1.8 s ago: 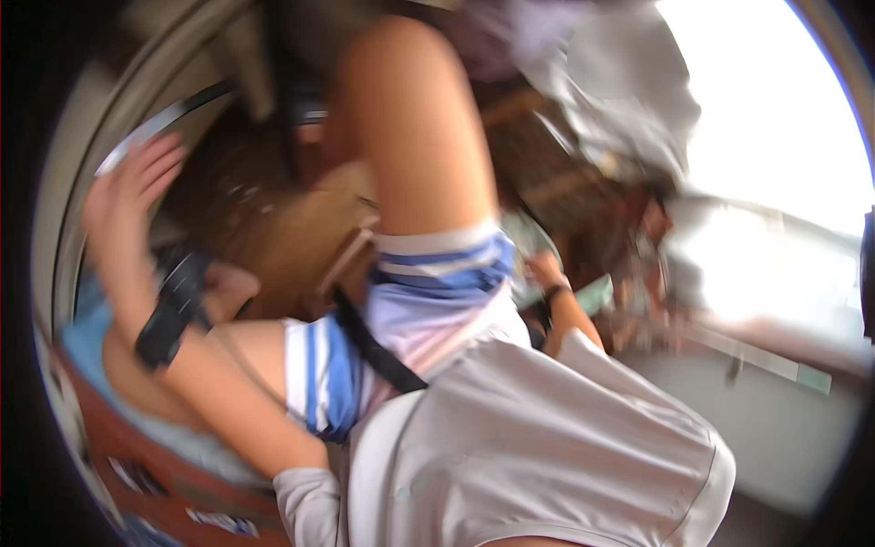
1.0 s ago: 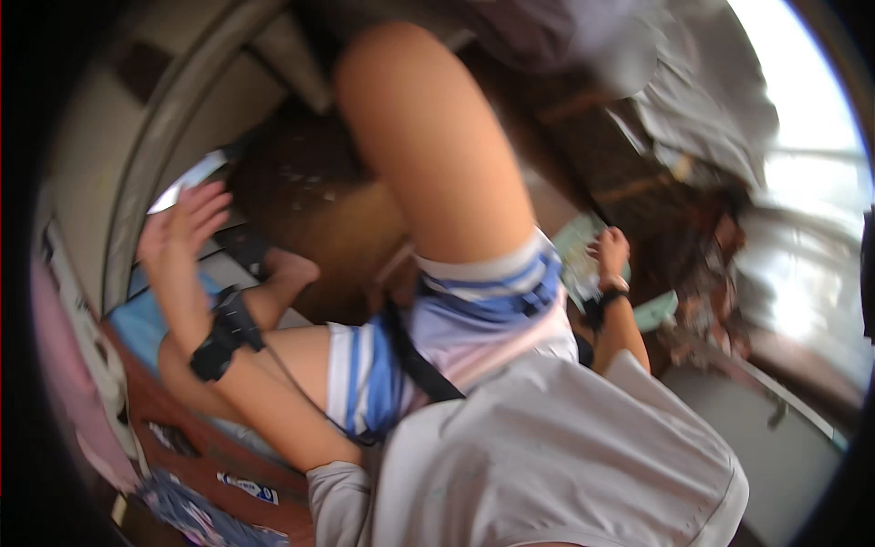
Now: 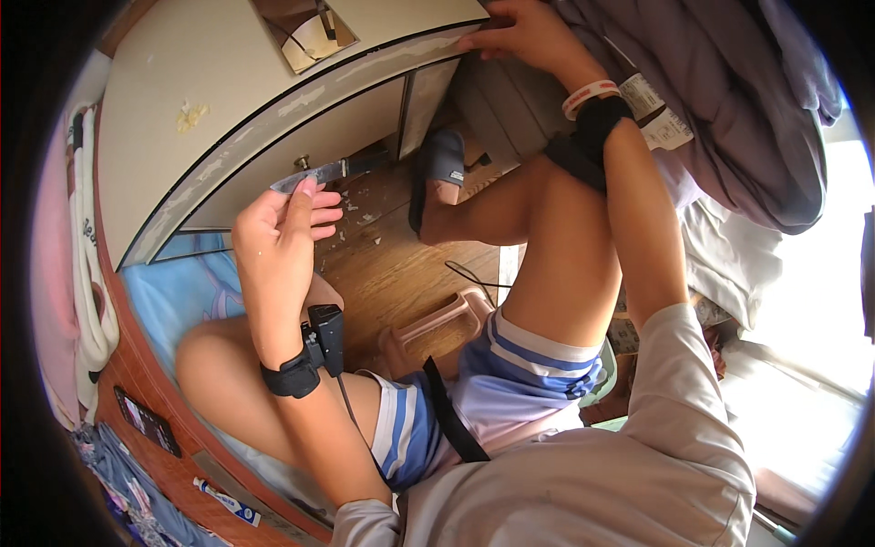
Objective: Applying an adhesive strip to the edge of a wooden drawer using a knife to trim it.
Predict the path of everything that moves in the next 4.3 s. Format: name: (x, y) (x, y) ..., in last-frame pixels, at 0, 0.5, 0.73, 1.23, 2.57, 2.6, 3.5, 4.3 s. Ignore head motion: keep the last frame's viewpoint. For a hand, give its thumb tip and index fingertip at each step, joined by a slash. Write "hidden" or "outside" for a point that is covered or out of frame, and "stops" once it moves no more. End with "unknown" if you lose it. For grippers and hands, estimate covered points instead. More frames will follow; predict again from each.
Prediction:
black-handled knife: (332, 171) (357, 162) (351, 149) (433, 90) (461, 54) stops
left hand: (309, 179)/(321, 186) (348, 167)/(354, 185) (341, 155)/(347, 168) (400, 92)/(421, 116) (433, 62)/(454, 69) (432, 61)/(453, 68) (434, 53)/(455, 63) (434, 53)/(457, 63)
right hand: (463, 38)/(466, 32) (498, 35)/(490, 41) (490, 59)/(493, 64) (472, 99)/(449, 73) (484, 62)/(492, 42) (484, 62)/(492, 43) (492, 56)/(497, 33) (502, 50)/(505, 27)

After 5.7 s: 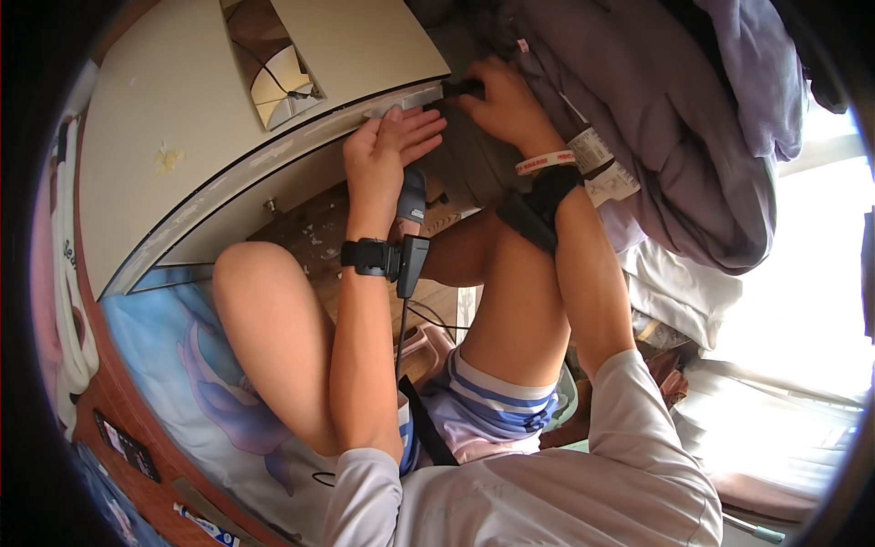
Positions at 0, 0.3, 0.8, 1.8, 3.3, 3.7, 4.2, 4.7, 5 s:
black-handled knife: (427, 94) (425, 100) (429, 98) (438, 97) (414, 119) (378, 140) (330, 156) (323, 165) (262, 182)
left hand: (397, 103)/(420, 112) (396, 107)/(417, 117) (403, 104)/(422, 112) (414, 98)/(435, 107) (383, 124)/(406, 131) (355, 145)/(379, 152) (310, 164)/(332, 169) (297, 169)/(316, 180) (249, 189)/(278, 193)
right hand: (458, 99)/(466, 78) (451, 107)/(463, 86) (454, 105)/(467, 85) (468, 100)/(473, 83) (428, 94)/(443, 90) (463, 80)/(469, 88) (484, 82)/(497, 94) (331, 146)/(370, 160) (248, 176)/(258, 170)

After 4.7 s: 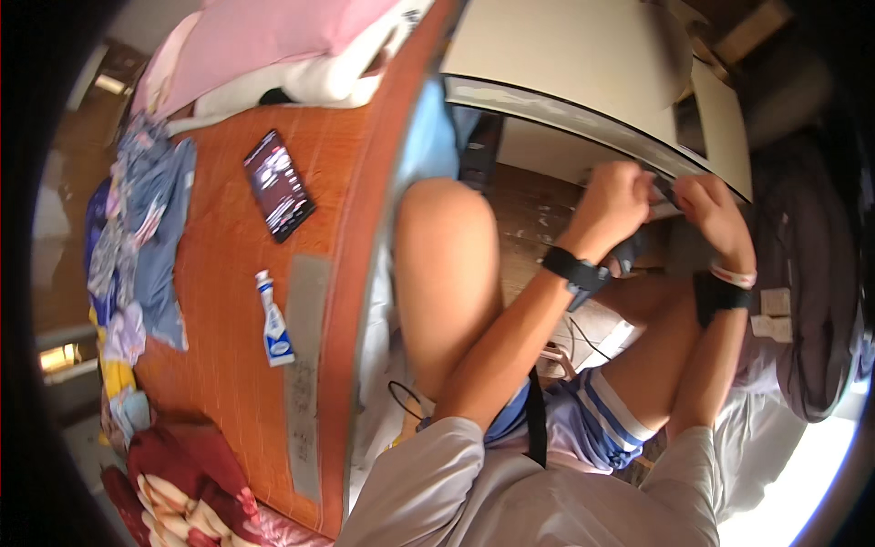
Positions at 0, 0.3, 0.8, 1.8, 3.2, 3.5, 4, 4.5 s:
black-handled knife: (659, 187) (627, 160) (612, 155) (634, 178) (588, 217) (560, 227) stops
left hand: (646, 174)/(643, 190) (620, 156)/(626, 176) (614, 162)/(619, 181) (612, 160)/(614, 171) (591, 199)/(574, 214) (559, 201)/(544, 216) (555, 210)/(537, 221) (558, 213)/(538, 220)
right hand: (682, 184)/(691, 210) (651, 156)/(649, 157) (629, 160)/(634, 163) (701, 456)/(695, 461) (718, 416)/(702, 423) (620, 201)/(604, 188) (670, 174)/(654, 162) (654, 164)/(650, 176)

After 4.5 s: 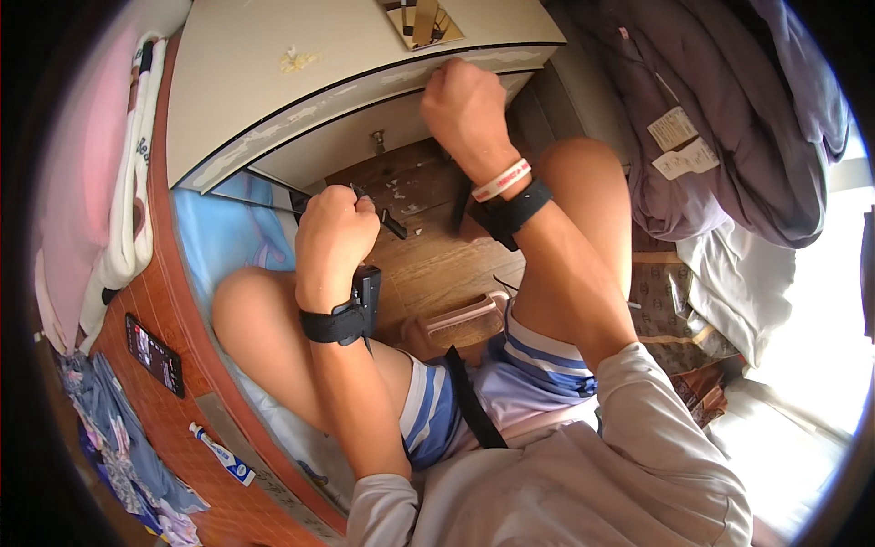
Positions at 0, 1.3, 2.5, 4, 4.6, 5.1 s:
black-handled knife: (377, 212) (395, 210) (395, 210) (368, 210) (392, 252) hidden
left hand: (365, 201)/(356, 218) (380, 199)/(369, 214) (381, 197)/(370, 211) (353, 198)/(350, 221) (377, 244)/(371, 255) (402, 237)/(393, 235)
right hand: (434, 79)/(440, 93) (395, 93)/(392, 90) (411, 88)/(407, 95) (490, 78)/(546, 49) (448, 119)/(488, 72) (318, 145)/(388, 79)

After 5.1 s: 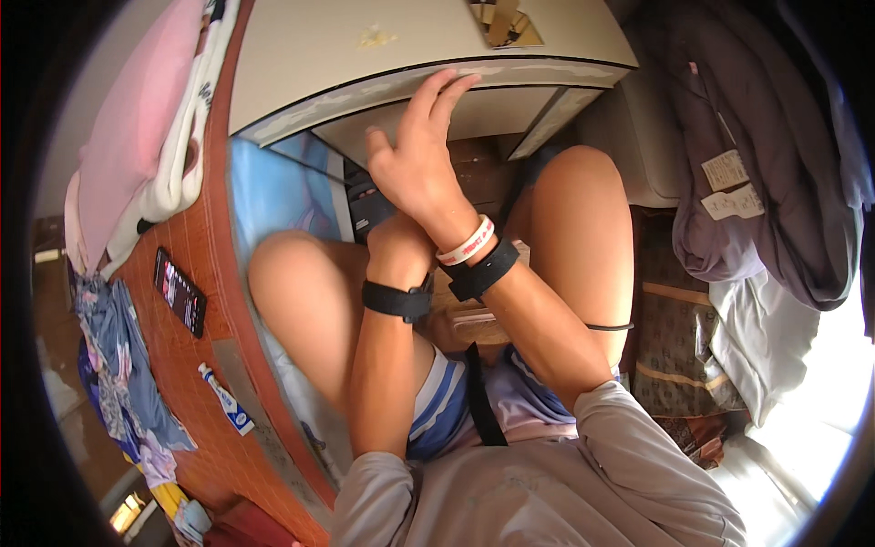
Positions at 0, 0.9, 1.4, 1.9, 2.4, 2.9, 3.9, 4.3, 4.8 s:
left hand: (443, 227)/(435, 223) (424, 214)/(428, 213) (410, 202)/(415, 203) (409, 204)/(411, 204) (398, 206)/(397, 211) (392, 223)/(390, 228) (394, 222)/(391, 221) (407, 225)/(407, 224) (394, 238)/(392, 234)
right hand: (377, 122)/(455, 71) (425, 99)/(407, 90) (413, 89)/(392, 90) (326, 115)/(309, 114) (527, 85)/(508, 90) (359, 111)/(369, 113) (345, 128)/(325, 119) (594, 80)/(581, 74) (269, 200)/(297, 167)

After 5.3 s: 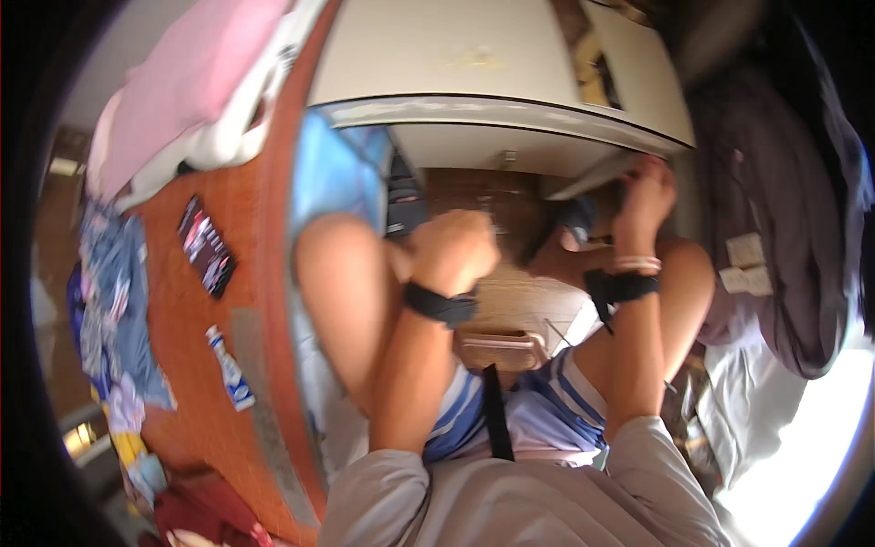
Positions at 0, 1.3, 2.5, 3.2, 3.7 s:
left hand: (478, 246)/(473, 248) (480, 240)/(483, 238) (477, 222)/(478, 224) (486, 241)/(483, 242) (454, 227)/(456, 224)
right hand: (649, 164)/(642, 155) (547, 110)/(558, 117) (508, 103)/(506, 95) (631, 148)/(615, 146) (426, 105)/(408, 116)

